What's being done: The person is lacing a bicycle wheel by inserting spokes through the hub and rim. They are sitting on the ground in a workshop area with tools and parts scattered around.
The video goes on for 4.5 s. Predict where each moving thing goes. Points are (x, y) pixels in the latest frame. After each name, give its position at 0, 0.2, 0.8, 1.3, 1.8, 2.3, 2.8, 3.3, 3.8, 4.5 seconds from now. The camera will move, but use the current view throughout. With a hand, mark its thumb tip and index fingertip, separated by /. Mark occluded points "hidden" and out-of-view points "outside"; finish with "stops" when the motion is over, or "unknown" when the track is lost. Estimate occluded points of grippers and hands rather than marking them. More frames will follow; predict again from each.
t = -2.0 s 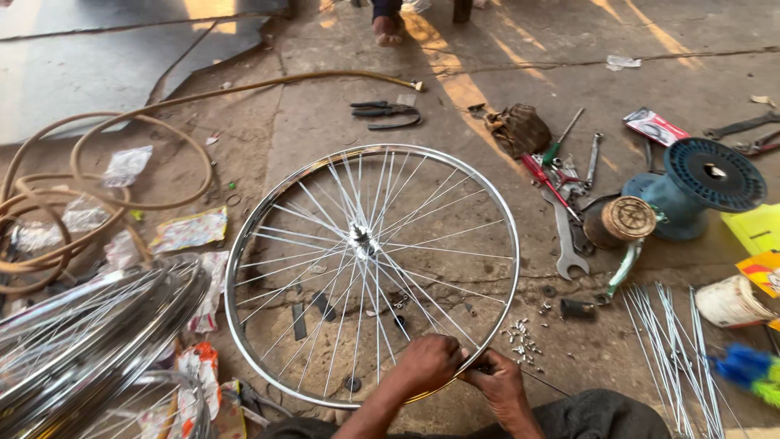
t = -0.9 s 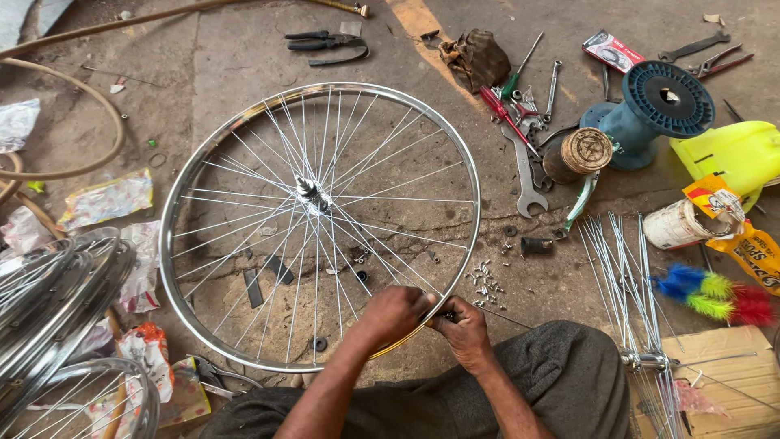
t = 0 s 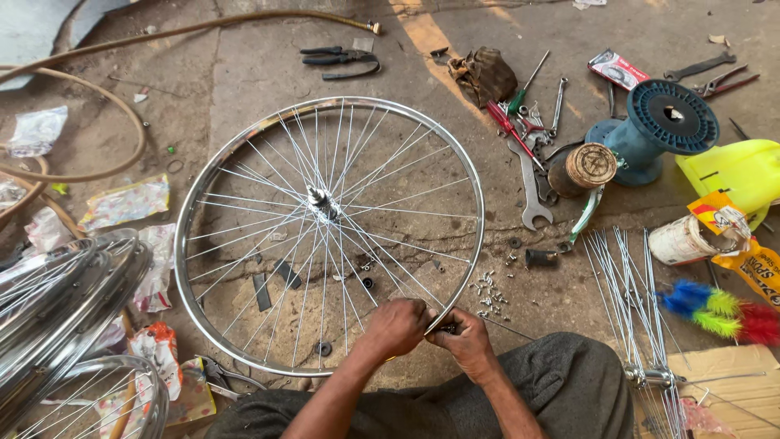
silver spoked bicycle wheel: (329, 232) (329, 232) (328, 232) (321, 236) (313, 240) (350, 236) (351, 229) stops
left hand: (425, 312)/(413, 326) (429, 319)/(424, 326) (420, 317)/(411, 323) (413, 299)/(411, 297) (403, 318)/(404, 331) (415, 339)/(411, 337) (435, 328)/(434, 340) (439, 320)/(441, 333) (439, 321)/(440, 335) (442, 319)/(433, 335)
right hand: (429, 331)/(431, 325) (427, 334)/(430, 327) (426, 339)/(428, 330) (400, 366)/(397, 353) (464, 323)/(458, 314) (499, 298)/(500, 290) (484, 316)/(484, 311) (451, 346)/(457, 338) (448, 341)/(458, 336) (445, 340)/(453, 332)

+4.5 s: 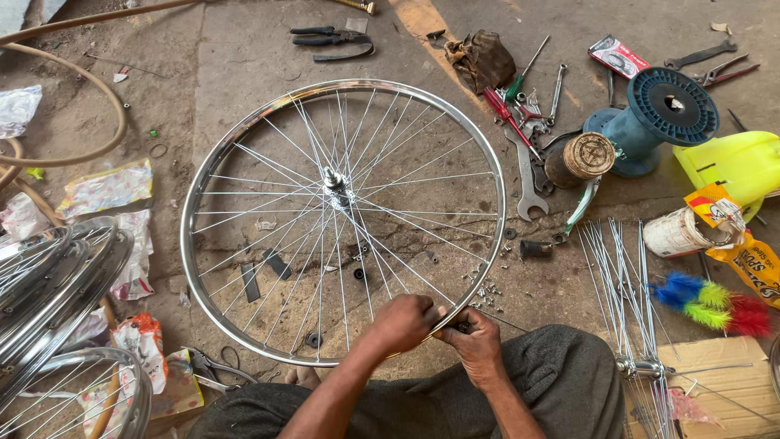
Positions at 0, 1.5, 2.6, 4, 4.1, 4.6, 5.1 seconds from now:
left hand: (435, 310)/(425, 326) (424, 318)/(424, 328) (373, 266)/(362, 262) (423, 323)/(415, 317) (423, 320)/(416, 315) (433, 308)/(424, 314) (433, 308)/(426, 314)
right hand: (437, 330)/(445, 323) (430, 337)/(434, 328) (351, 189)/(352, 195) (450, 317)/(448, 312) (451, 321)/(448, 317) (442, 339)/(446, 330) (437, 337)/(442, 333)

